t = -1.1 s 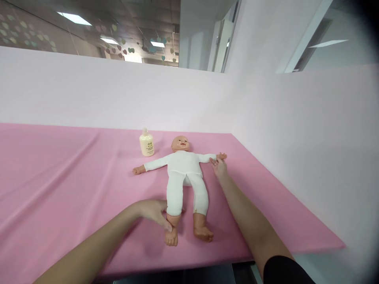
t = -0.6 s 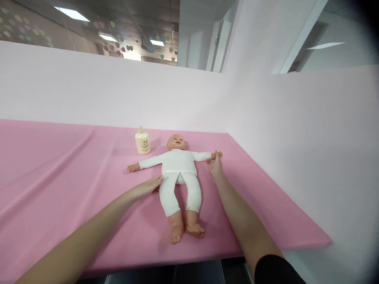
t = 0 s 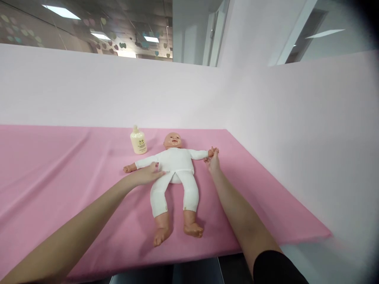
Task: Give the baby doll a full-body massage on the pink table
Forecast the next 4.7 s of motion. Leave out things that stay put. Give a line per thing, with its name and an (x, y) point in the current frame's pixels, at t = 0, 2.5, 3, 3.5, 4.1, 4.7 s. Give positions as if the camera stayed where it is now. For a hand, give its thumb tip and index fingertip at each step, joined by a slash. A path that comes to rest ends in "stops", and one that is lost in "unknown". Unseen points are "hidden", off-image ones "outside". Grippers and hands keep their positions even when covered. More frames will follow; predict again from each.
left hand: (165, 173)/(159, 167) (208, 146)/(209, 155) (211, 149)/(213, 153) (208, 146)/(212, 153) (206, 145)/(210, 155) (206, 143)/(209, 154)
right hand: (218, 148)/(211, 146) (211, 147)/(201, 153) (208, 148)/(201, 154) unknown

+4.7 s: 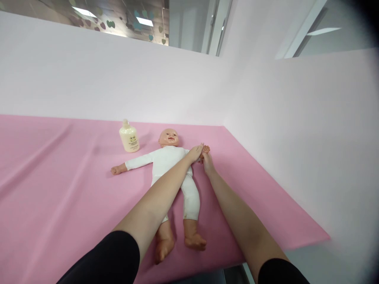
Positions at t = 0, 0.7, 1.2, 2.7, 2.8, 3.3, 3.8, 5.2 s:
left hand: (205, 142)/(208, 153) (207, 145)/(208, 154) (205, 143)/(204, 154) (209, 146)/(210, 146) (209, 146)/(210, 145) (208, 145)/(209, 146) (206, 147)/(209, 146) (207, 144)/(204, 151)
right hand: (201, 149)/(199, 152) (209, 146)/(200, 147) (205, 147)/(200, 146) (206, 148)/(201, 148) (206, 148)/(202, 147) (205, 148)/(206, 143) stops

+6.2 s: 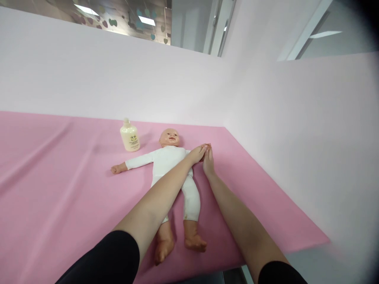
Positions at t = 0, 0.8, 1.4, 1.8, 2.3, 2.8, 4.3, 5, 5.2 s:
left hand: (207, 145)/(210, 148) (203, 144)/(203, 153) (209, 149)/(209, 154) (206, 147)/(206, 155) (212, 157)/(206, 155) (210, 152)/(209, 153) (179, 149)/(183, 151) (150, 165)/(144, 163) (141, 159)/(130, 153)
right hand: (207, 149)/(208, 143) (207, 149)/(208, 143) (207, 149)/(205, 147) (203, 153)/(206, 147) (214, 149)/(204, 150) (209, 148)/(208, 149) (209, 152)/(221, 149) (202, 157)/(207, 145) (200, 157)/(204, 145)

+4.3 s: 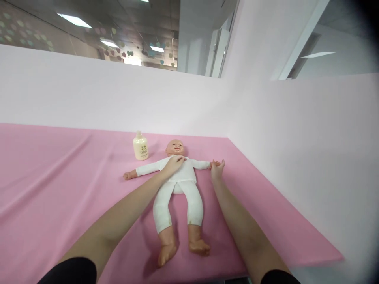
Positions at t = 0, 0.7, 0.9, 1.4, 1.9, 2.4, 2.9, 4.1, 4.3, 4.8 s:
left hand: (184, 158)/(187, 160) (157, 172)/(151, 170) (150, 166)/(140, 161) (144, 162)/(142, 160) (157, 168)/(158, 164) (153, 165)/(155, 164) (160, 170)/(156, 162) (157, 167)/(157, 162) (154, 167)/(156, 162) (149, 165)/(155, 162)
right hand: (212, 161)/(223, 158) (205, 166)/(210, 155) (203, 165)/(207, 154) (154, 170)/(147, 159) (157, 173)/(151, 170) (153, 171)/(153, 171) (153, 170)/(154, 171) (154, 164)/(152, 171) (155, 163)/(152, 171) (150, 172)/(152, 170)

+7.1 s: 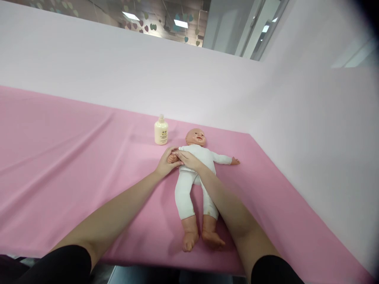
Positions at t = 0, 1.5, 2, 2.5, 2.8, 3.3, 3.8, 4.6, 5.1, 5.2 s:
left hand: (183, 163)/(179, 149) (148, 144)/(147, 145) (149, 152)/(152, 146) (167, 158)/(169, 155) (181, 174)/(182, 171) (194, 204)/(210, 208) (199, 205)/(209, 211) (198, 204)/(210, 210) (196, 200)/(207, 207) (196, 200)/(207, 208)
right hand: (175, 153)/(172, 158) (173, 159)/(168, 157) (174, 165)/(168, 165) (187, 224)/(177, 206) (191, 251)/(181, 233) (193, 260)/(191, 230) (188, 249)/(189, 237) (191, 259)/(191, 238) (191, 257)/(183, 233) (190, 256)/(185, 233)

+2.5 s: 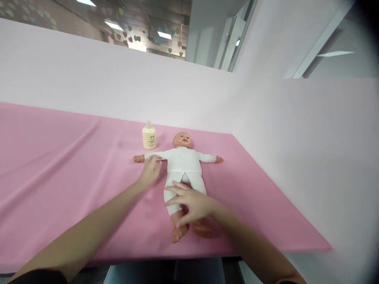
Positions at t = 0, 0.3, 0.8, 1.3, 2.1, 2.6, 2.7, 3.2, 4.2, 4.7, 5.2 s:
left hand: (156, 161)/(158, 157) (169, 174)/(171, 171) (181, 196)/(195, 198) (185, 198)/(196, 202) (185, 197)/(196, 201) (183, 194)/(193, 199) (183, 194)/(193, 200) (183, 194)/(194, 200) (181, 190)/(184, 191) (171, 182)/(166, 172) (184, 210)/(189, 209)
right hand: (176, 216)/(166, 202) (181, 239)/(171, 225) (181, 243)/(179, 220) (177, 236)/(178, 227) (180, 245)/(180, 227) (179, 241)/(172, 224) (179, 241)/(175, 224) (182, 252)/(175, 226) (183, 244)/(177, 223) (184, 221)/(192, 213) (185, 207)/(191, 209)

